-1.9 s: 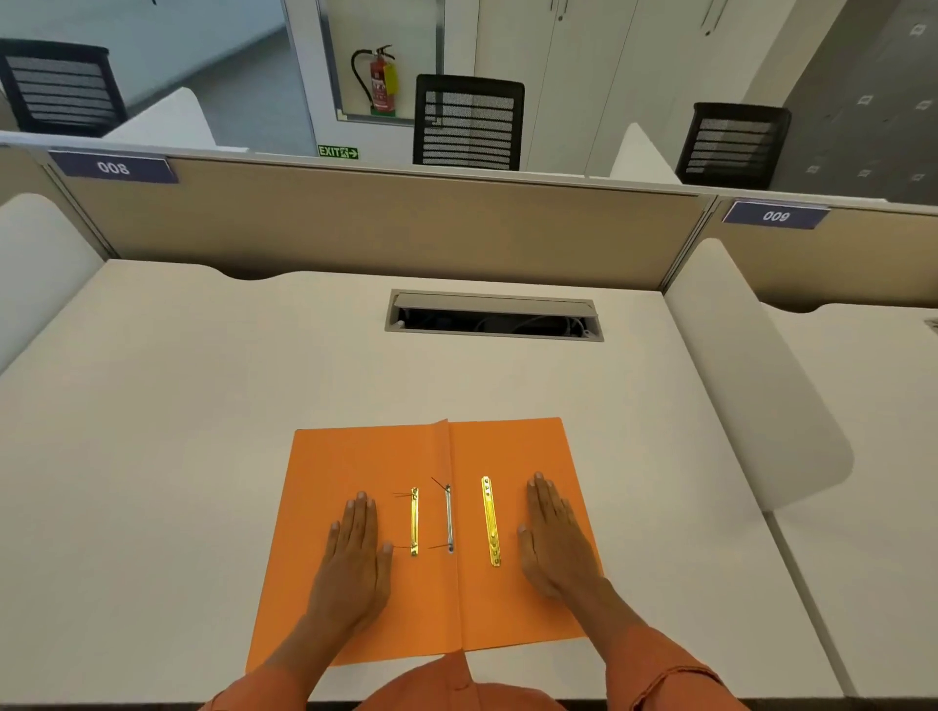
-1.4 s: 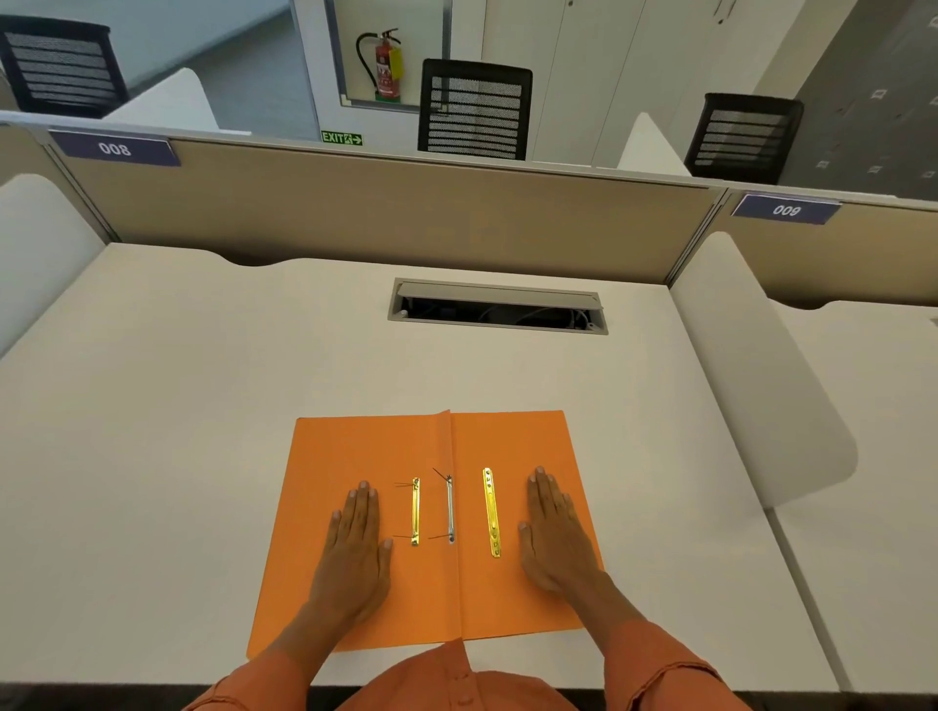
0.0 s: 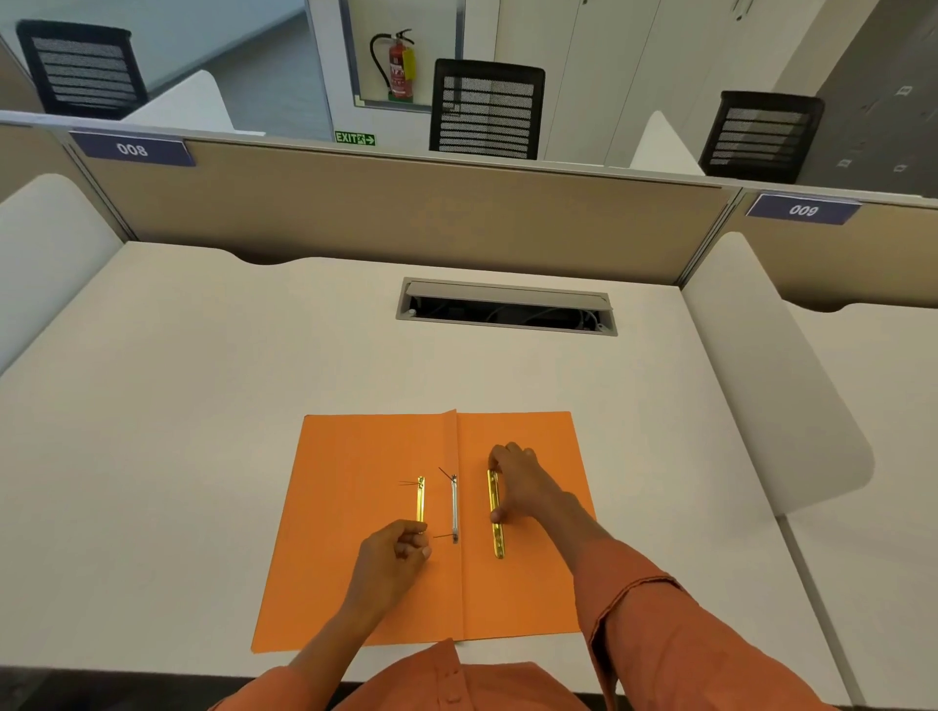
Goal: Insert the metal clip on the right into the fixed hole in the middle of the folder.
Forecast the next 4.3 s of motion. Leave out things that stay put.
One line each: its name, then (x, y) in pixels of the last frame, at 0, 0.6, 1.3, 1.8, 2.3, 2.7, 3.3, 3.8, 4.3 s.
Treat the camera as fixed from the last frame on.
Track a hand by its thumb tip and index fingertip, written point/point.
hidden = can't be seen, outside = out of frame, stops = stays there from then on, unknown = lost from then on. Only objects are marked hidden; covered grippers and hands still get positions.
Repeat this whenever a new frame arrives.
gold metal fastener bar: (495, 513) (498, 510) (460, 503) (455, 505) stops
left hand: (423, 553)/(426, 531) (432, 544)/(437, 532) (444, 537)/(456, 529) stops
right hand: (488, 528)/(493, 474) (496, 505)/(501, 464) (460, 490)/(466, 456) (455, 493)/(459, 459) (454, 486)/(458, 453) (451, 490)/(456, 455) stops

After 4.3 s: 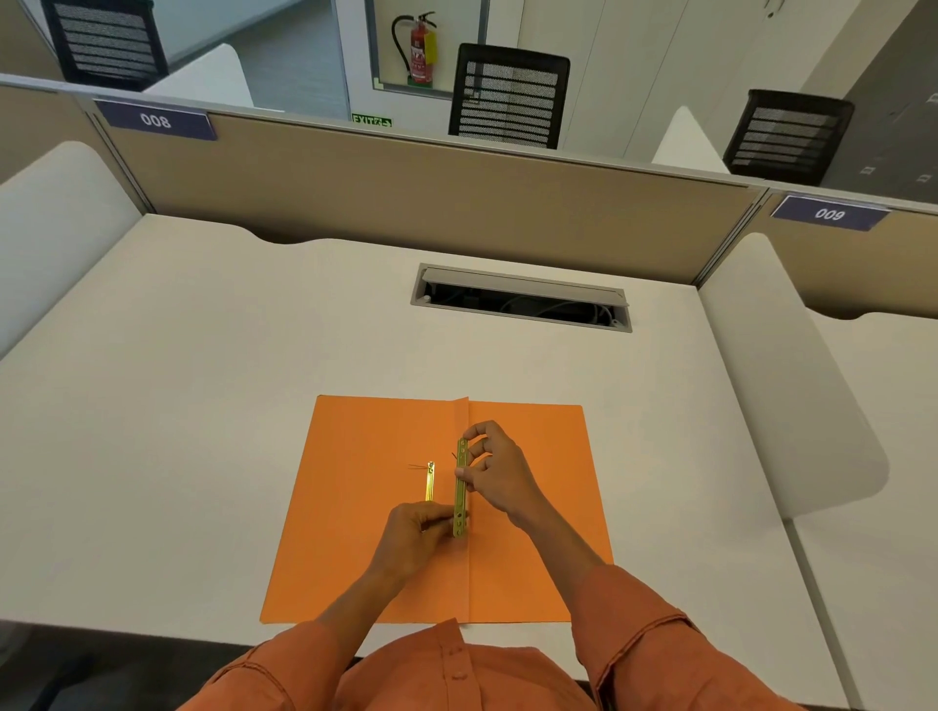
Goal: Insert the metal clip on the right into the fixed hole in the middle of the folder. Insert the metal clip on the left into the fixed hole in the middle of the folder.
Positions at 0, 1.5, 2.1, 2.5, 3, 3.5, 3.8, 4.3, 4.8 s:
left hand: (451, 525)/(466, 512) (454, 470)/(465, 465) (442, 516)/(449, 491) (457, 536)/(470, 501) (457, 539)/(468, 504) stops
right hand: (458, 475)/(466, 443) (461, 477)/(465, 448) (460, 482)/(461, 454) (459, 483)/(463, 452) (462, 473)/(458, 456) (478, 455)/(474, 459) (479, 455)/(472, 457) (474, 456)/(461, 450) (462, 461)/(466, 454)

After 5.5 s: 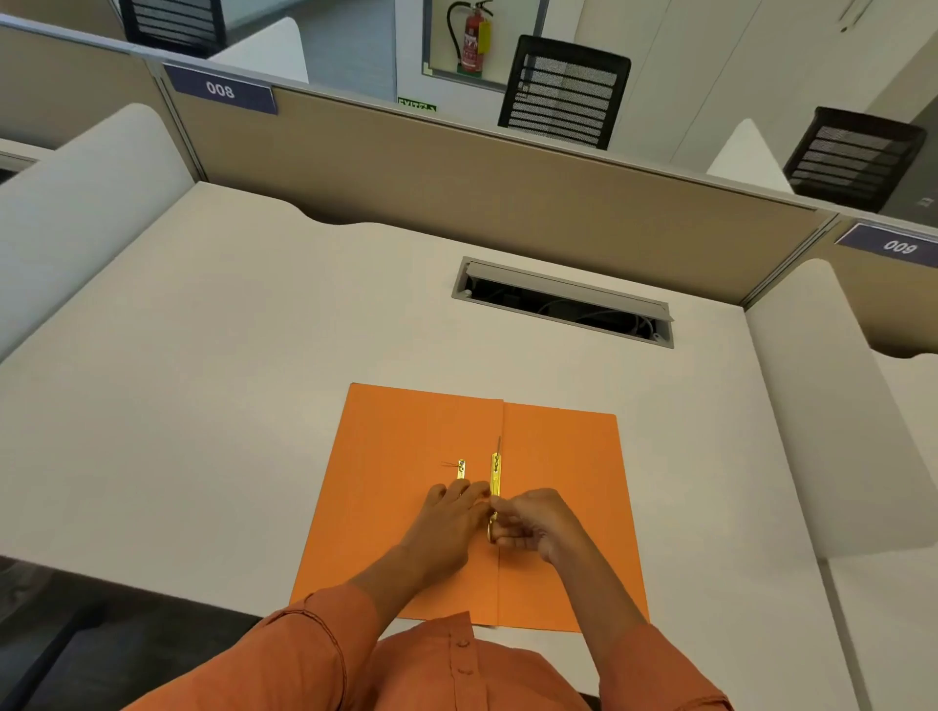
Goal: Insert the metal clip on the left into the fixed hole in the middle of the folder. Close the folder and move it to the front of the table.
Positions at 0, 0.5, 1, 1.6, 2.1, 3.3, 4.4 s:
left hand: (456, 536)/(489, 510) (456, 530)/(496, 500) (458, 536)/(494, 502) (461, 537)/(493, 503) (456, 536)/(493, 497) (343, 540)/(317, 519) (370, 476)/(370, 462)
right hand: (489, 504)/(496, 517) (511, 537)/(500, 534) (504, 568)/(497, 554) (492, 541)/(492, 549) (492, 549)/(486, 556) (496, 585)/(498, 565) (600, 565)/(607, 549)

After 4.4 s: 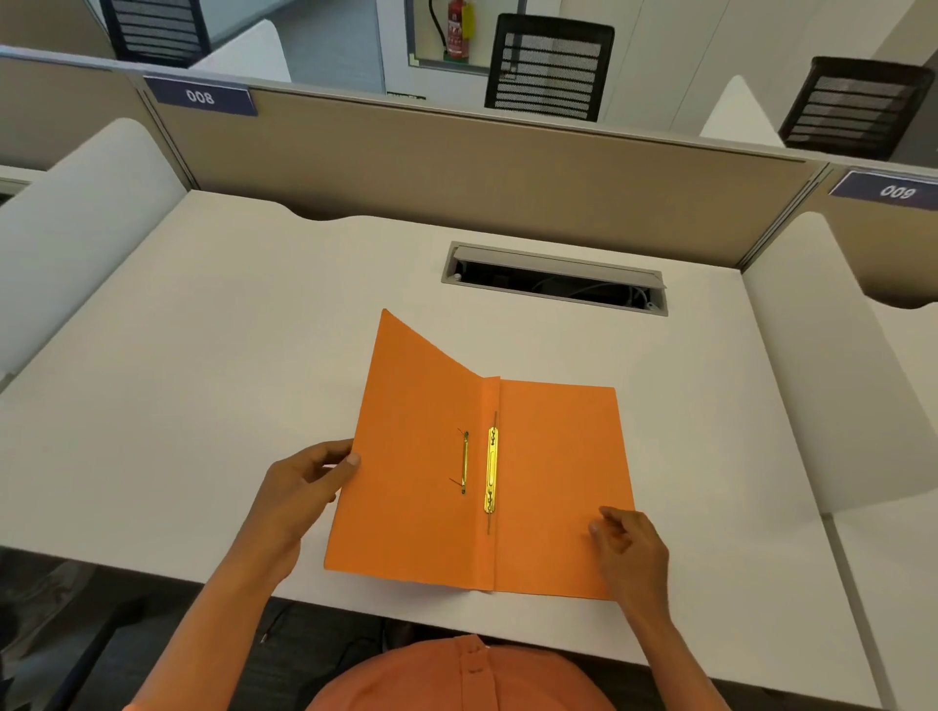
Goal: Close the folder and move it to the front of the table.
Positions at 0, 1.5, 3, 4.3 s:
orange paper folder: (484, 478) (575, 473) (562, 486) (547, 433)
left hand: (356, 452)/(355, 439) (674, 497)/(612, 431) (507, 492)/(493, 479) (458, 451)/(473, 415)
right hand: (595, 530)/(602, 514) (639, 510)/(626, 512) (632, 548)/(639, 522) (641, 470)/(628, 448)

